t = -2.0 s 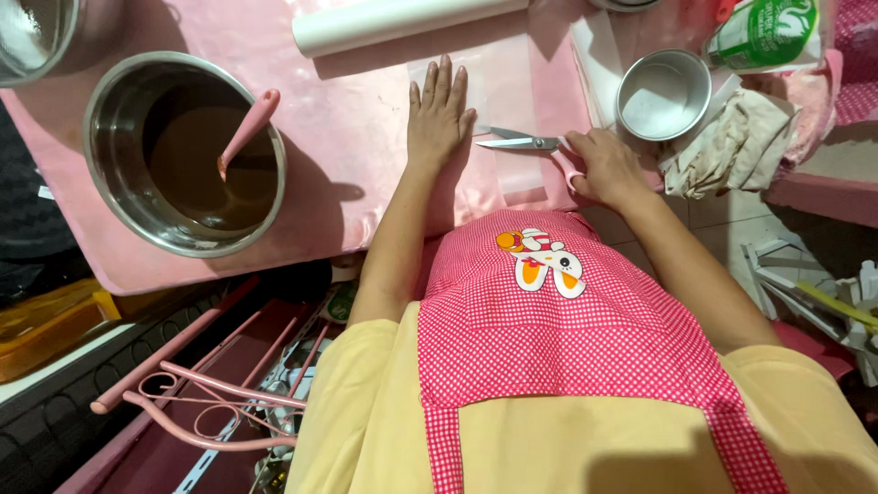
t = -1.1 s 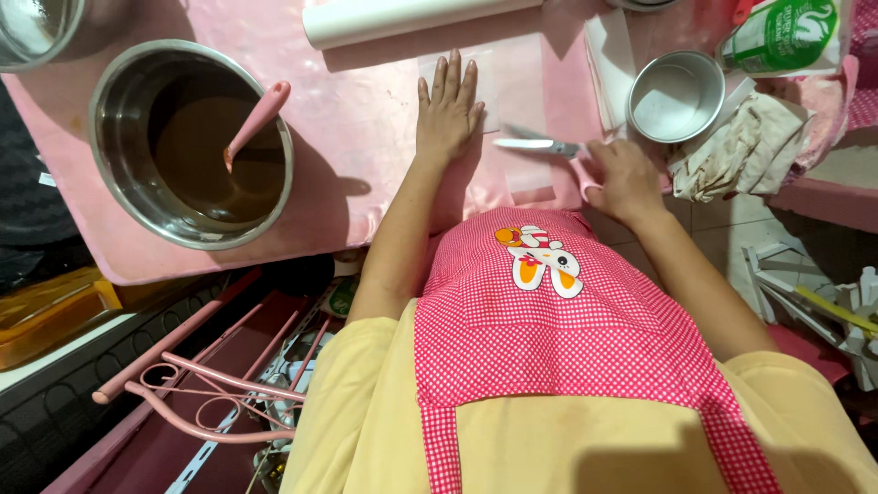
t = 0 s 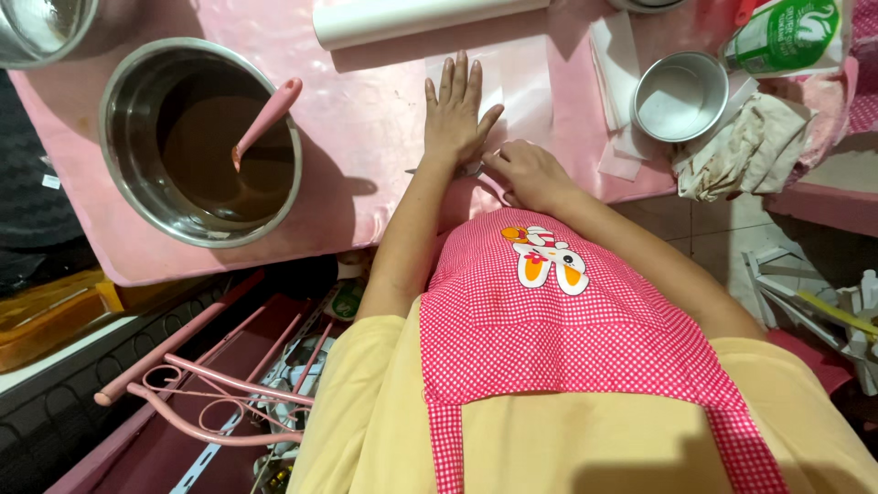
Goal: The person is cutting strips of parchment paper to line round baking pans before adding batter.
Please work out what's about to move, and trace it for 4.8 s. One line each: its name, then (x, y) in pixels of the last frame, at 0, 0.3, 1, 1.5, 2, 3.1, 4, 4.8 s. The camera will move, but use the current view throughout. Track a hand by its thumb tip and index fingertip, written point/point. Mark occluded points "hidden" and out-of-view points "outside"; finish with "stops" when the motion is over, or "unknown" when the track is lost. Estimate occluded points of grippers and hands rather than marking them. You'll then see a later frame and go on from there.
pink-handled scissors: (468, 169) (533, 167) (585, 127) stops
parchment paper roll: (431, 10) (431, 10) (431, 10) (431, 10) (431, 10) (442, 32) stops
cut parchment strip: hidden (486, 143) (500, 138) (579, 139) (640, 75) (618, 73) stops
left hand: (502, 106)/(478, 61) (491, 139)/(465, 80) (493, 167)/(503, 133) (552, 163)/(560, 134) (529, 165)/(530, 152) (513, 190)/(510, 188) (489, 158)/(489, 151) (498, 168)/(485, 161)
right hand: (506, 190)/(487, 161) (561, 202)/(554, 169) (567, 185)/(578, 153) (621, 138)/(627, 118) (679, 86)/(684, 78) (566, 177)/(561, 167) (508, 192)/(509, 158) (505, 197)/(503, 157)

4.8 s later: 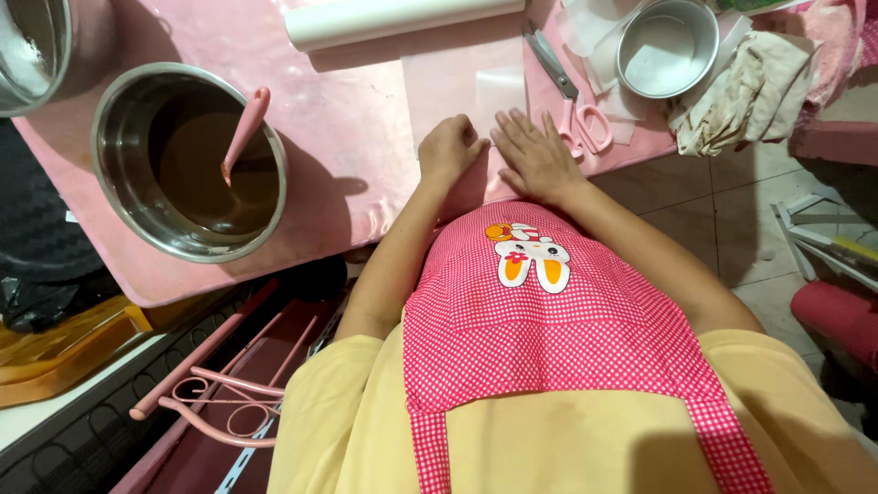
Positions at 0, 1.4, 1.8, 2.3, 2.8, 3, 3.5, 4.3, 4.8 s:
pink-handled scissors: (567, 88) (567, 88) (567, 88) (567, 88) (567, 88) (567, 88) (570, 87) (600, 134) (588, 140)
left hand: (485, 143)/(471, 138) (508, 112)/(519, 72) (521, 118)/(522, 74) (521, 120)/(517, 73) (521, 120)/(519, 72) (514, 115)/(518, 72) (529, 138)/(520, 71) (503, 111)/(515, 65) (501, 114)/(514, 66)
right hand: (495, 172)/(487, 130) (500, 175)/(504, 138) (505, 181)/(504, 140) (503, 182)/(503, 141) (502, 181)/(501, 140) (508, 181)/(506, 136) (567, 139)/(580, 133) (630, 172)/(628, 137) (623, 175)/(619, 137)

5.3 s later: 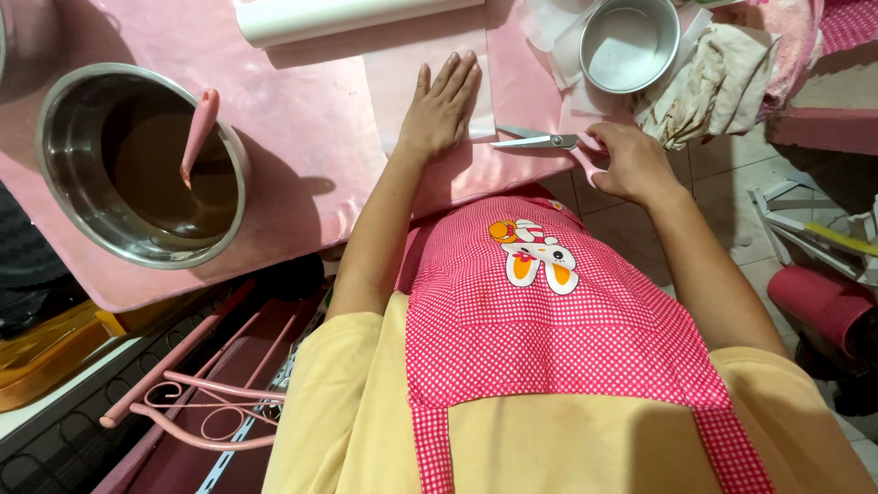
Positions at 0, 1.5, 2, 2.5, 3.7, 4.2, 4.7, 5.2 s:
pink-handled scissors: (558, 140) (551, 146) (518, 151) (488, 155) (556, 102) stops
parchment paper roll: (359, 10) (359, 10) (359, 10) (359, 10) (359, 10) (375, 40) (387, 58) (379, 45)
small parchment piece: hidden hidden hidden hidden (463, 107) (546, 38) (571, 4) (569, 13)
left hand: (467, 108)/(478, 66) (472, 116)/(477, 68) (481, 112)/(478, 67) (481, 113)/(478, 66) (406, 151)/(405, 144) (435, 160)/(437, 157) (442, 170)/(444, 160) (439, 169)/(440, 157)
right hand: (593, 173)/(589, 137) (587, 181)/(582, 141) (559, 180)/(552, 143) (531, 187)/(526, 148) (464, 152)/(465, 143) (584, 31)/(591, 18) (620, 1)/outside outside

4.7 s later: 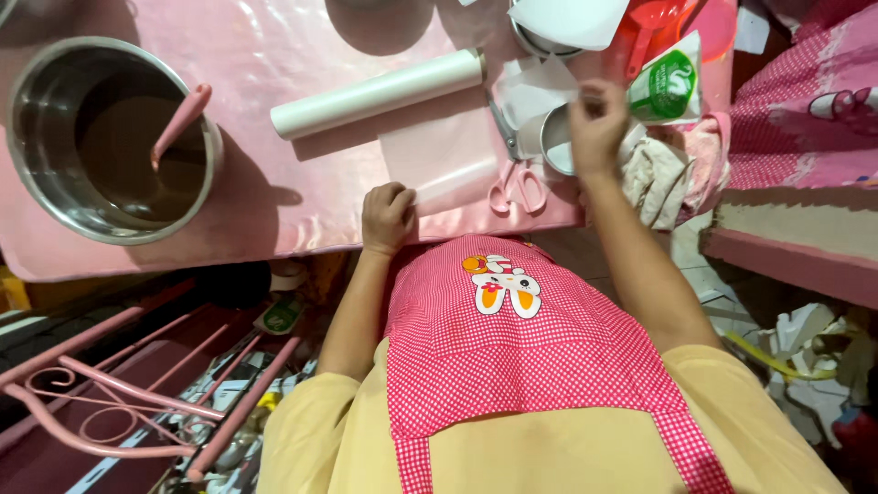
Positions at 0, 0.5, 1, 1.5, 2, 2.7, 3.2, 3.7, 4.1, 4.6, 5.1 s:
parchment paper roll: (377, 95) (373, 83) (373, 83) (368, 96) (349, 83) stops
left hand: (407, 204)/(410, 195) (405, 202)/(408, 192) (410, 200)/(408, 192) (400, 211)/(394, 209) (363, 219)/(366, 197) (373, 180)/(365, 165) (386, 215)/(383, 181) (388, 216)/(386, 185) stops
right hand: (577, 97)/(581, 83) (573, 96)/(573, 83) (581, 142)/(593, 114) (476, 151)/(470, 122) (433, 124)/(442, 85) (405, 214)/(402, 186) (402, 216)/(404, 185) (399, 217)/(404, 176) (401, 220)/(403, 178) (398, 222)/(397, 184) (398, 222)/(396, 184)

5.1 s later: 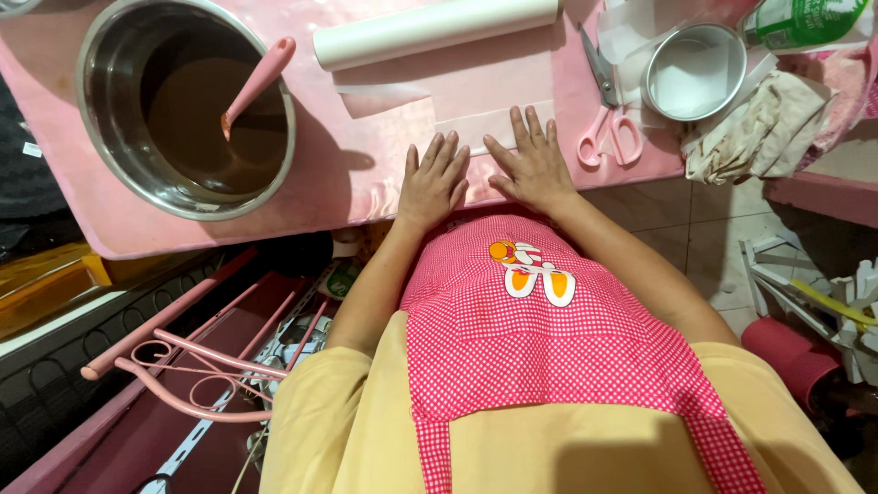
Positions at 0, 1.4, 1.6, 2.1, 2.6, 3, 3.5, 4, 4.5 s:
pink-handled scissors: (608, 92) (608, 92) (608, 92) (608, 92) (608, 92) (616, 96) (627, 116) (621, 147) (601, 146)
left hand: (470, 180)/(471, 146) (483, 191)/(482, 147) (482, 191)/(481, 146) (481, 193)/(479, 152) (480, 194)/(478, 153) (501, 175)/(492, 129) (545, 166)/(550, 109) (546, 168)/(554, 113) (545, 163)/(554, 114)
right hand: (485, 180)/(481, 137) (482, 176)/(481, 128) (476, 180)/(475, 136) (495, 186)/(493, 140) (510, 186)/(521, 135) (586, 155)/(603, 120) (625, 168)/(635, 120) (646, 186)/(638, 138) (633, 177)/(620, 128)

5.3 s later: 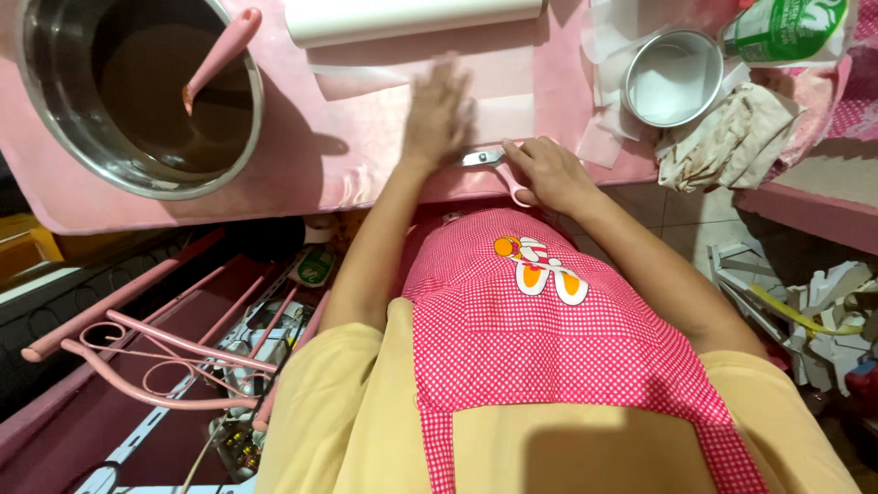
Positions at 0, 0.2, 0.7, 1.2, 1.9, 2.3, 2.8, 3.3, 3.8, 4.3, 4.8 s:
pink-handled scissors: (484, 158) (483, 157) (453, 153) (510, 155) (576, 81) stops
cut parchment strip: (480, 121) (480, 121) (480, 121) (480, 121) (534, 134) (553, 128) (580, 103) (601, 114) (592, 127) (586, 130) (558, 123)
left hand: (472, 104)/(471, 66) (457, 113)/(416, 57) (456, 113)/(410, 53) (420, 102)/(409, 80) (501, 133)/(502, 125) (545, 115)/(549, 119) (574, 120)/(564, 123) (587, 134)/(579, 128) (578, 132)/(572, 126) (566, 136)/(562, 136) (538, 131)/(533, 131)
right hand: (517, 193)/(505, 144) (518, 192)/(503, 143) (491, 190)/(472, 140) (539, 190)/(529, 149) (565, 154)/(566, 106) (578, 125)/(583, 93) (591, 102)/(598, 100) (611, 109)/(619, 104) (616, 110)/(618, 113) (602, 114)/(605, 111) (578, 113)/(581, 114)

